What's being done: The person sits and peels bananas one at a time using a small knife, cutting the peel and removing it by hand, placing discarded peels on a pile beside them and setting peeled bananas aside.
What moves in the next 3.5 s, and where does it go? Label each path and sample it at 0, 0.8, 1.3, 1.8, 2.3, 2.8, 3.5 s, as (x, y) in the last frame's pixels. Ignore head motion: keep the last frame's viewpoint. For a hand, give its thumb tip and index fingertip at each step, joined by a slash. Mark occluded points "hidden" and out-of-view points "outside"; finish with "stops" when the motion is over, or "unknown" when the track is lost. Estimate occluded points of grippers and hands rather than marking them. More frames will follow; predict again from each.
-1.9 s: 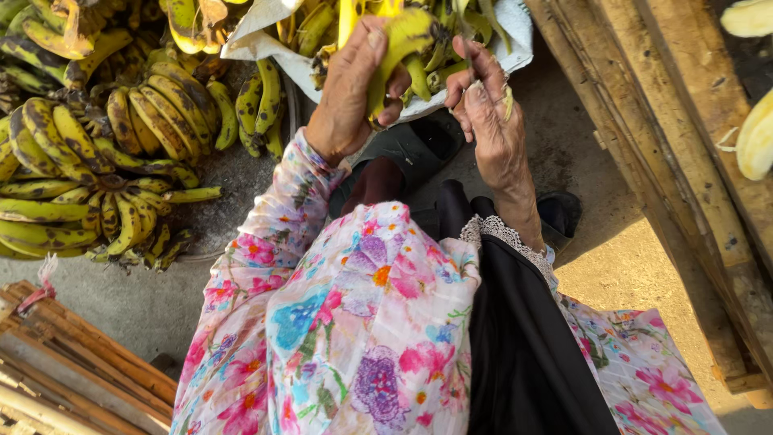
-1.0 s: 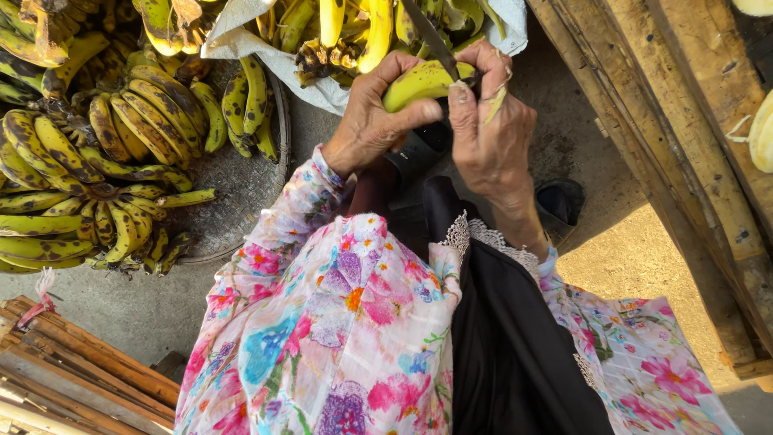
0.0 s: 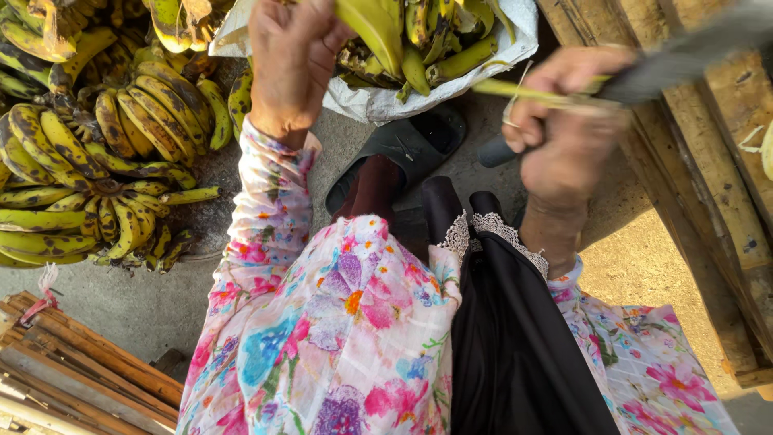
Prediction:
small knife: (646, 76) (504, 107) (522, 84) (590, 81) (448, 90) (415, 99) (394, 74)
single banana: (368, 27) (426, 81) (440, 85) (396, 84) (391, 70) (387, 56) (417, 83)
left hand: outside (447, 100)/(423, 37) (442, 97)/(444, 48) (391, 62)/(402, 42) unknown
right hand: (585, 103)/(560, 82) (465, 95)/(480, 88) (448, 111)/(458, 87) (505, 72)/(510, 52) (463, 106)/(455, 78) (443, 121)/(437, 99) (431, 112)/(442, 92)

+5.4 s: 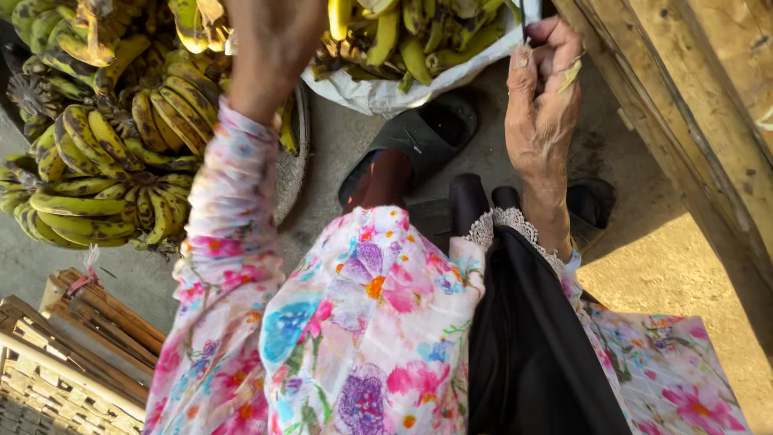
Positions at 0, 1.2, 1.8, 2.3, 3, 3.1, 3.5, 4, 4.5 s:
small knife: (523, 22) (425, 44) (419, 53) (447, 55) (405, 46) (403, 46) (415, 43) (479, 54) (434, 59)
single banana: hidden (286, 27) (300, 44) (280, 63) (372, 49) (377, 52) (391, 63) (362, 61) (398, 48)
small bunch of bananas: hidden (384, 31) (374, 42) (390, 45) hidden hidden hidden hidden hidden
right hand: (517, 53)/(530, 42) (375, 59)/(408, 40) (371, 63)/(400, 39) (395, 64)/(421, 63) (433, 82)/(440, 27) (428, 78)/(437, 23) (427, 69)/(430, 34) (490, 59)/(477, 49) (416, 84)/(431, 54)

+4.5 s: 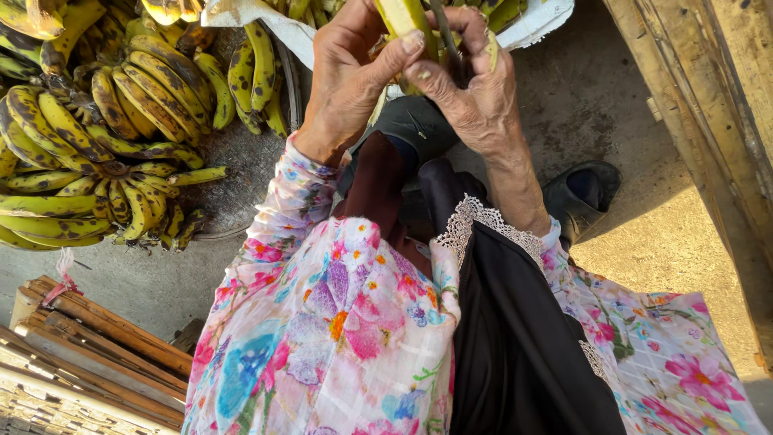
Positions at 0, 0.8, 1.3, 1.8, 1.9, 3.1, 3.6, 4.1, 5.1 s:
small knife: (446, 39) (527, 34) (524, 41) (459, 33) (469, 35) (616, 67) (427, 76) (419, 78) (388, 45)
single banana: (406, 27) (418, 35) (416, 62) (386, 53) (399, 59) (379, 48) (382, 45) (385, 41) (416, 74)
left hand: (415, 46)/(412, 19) (426, 64)/(418, 4) (414, 52)/(419, 13) (283, 6)/outside (291, 21)/outside (265, 2)/outside unknown
right hand: (427, 67)/(441, 32) (474, 49)/(477, 30) (449, 58)/(454, 41) (422, 30)/(463, 16) (409, 40)/(444, 29) (493, 60)/(498, 60) (448, 98)/(441, 67) (438, 94)/(436, 66) (428, 87)/(438, 57)

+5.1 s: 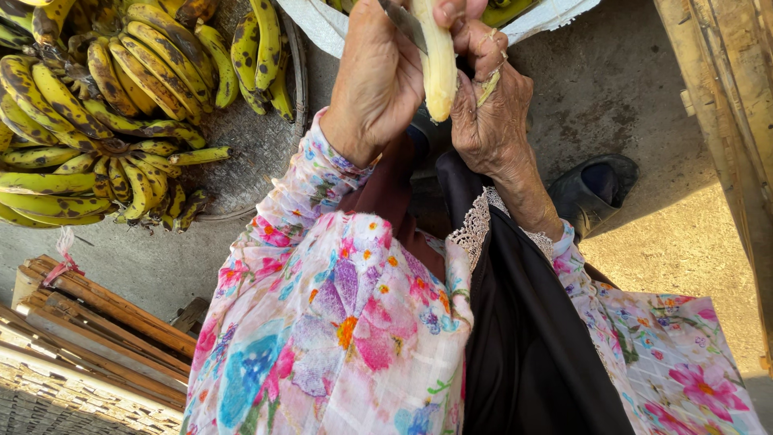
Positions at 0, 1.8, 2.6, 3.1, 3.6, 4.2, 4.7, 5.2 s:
small knife: (406, 24) outside outside (434, 10) (415, 0) outside (487, 12) outside
single banana: hidden hidden hidden (401, 18) (387, 10) (415, 19) (363, 2) (389, 12)
left hand: outside/(444, 27) outside outside (412, 69)/outside (398, 30)/outside (403, 48)/outside (401, 24)/outside unknown
right hand: (446, 72)/(458, 39) (558, 12)/outside (507, 18)/(482, 13) (414, 32)/(406, 10) (439, 45)/outside (434, 39)/(452, 0) (502, 21)/(482, 16) (541, 18)/outside

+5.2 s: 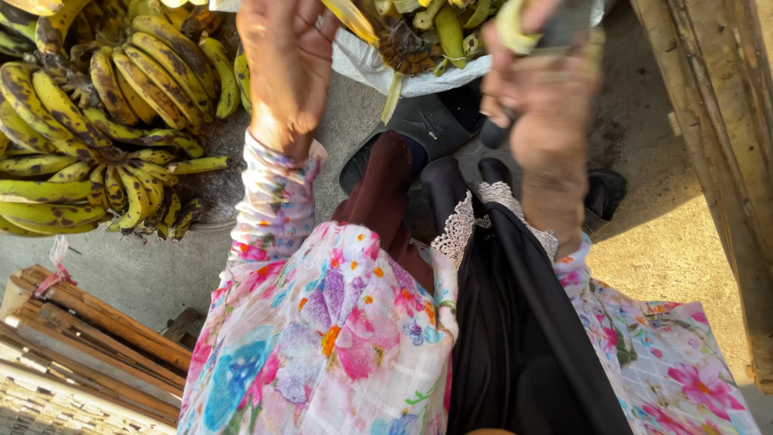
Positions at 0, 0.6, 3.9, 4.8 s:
small knife: (565, 27) (481, 76) (392, 62) hidden
single banana: (396, 36) (427, 48) (408, 58) (430, 84)
right hand: (543, 50)/(521, 30) (445, 53)/(455, 41) (438, 98)/(447, 74) (433, 76)/(450, 53)

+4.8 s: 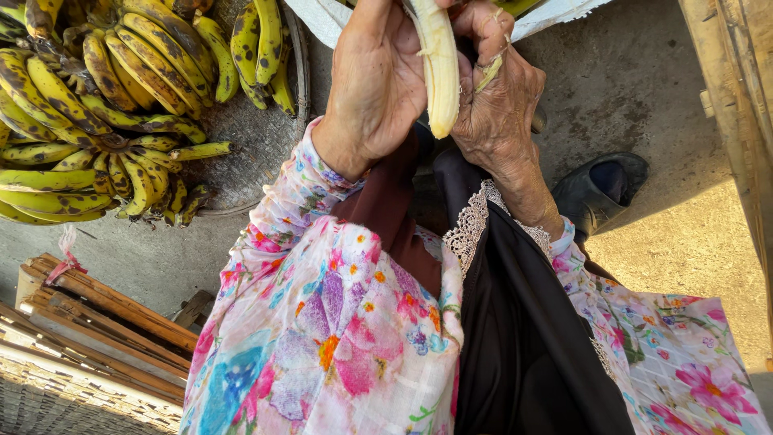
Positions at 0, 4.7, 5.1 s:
white sack of banana peels: (459, 6) (448, 9) outside
left hand: outside/(446, 1) outside outside
right hand: (442, 54)/(461, 27) outside/(618, 24) outside/(617, 7)

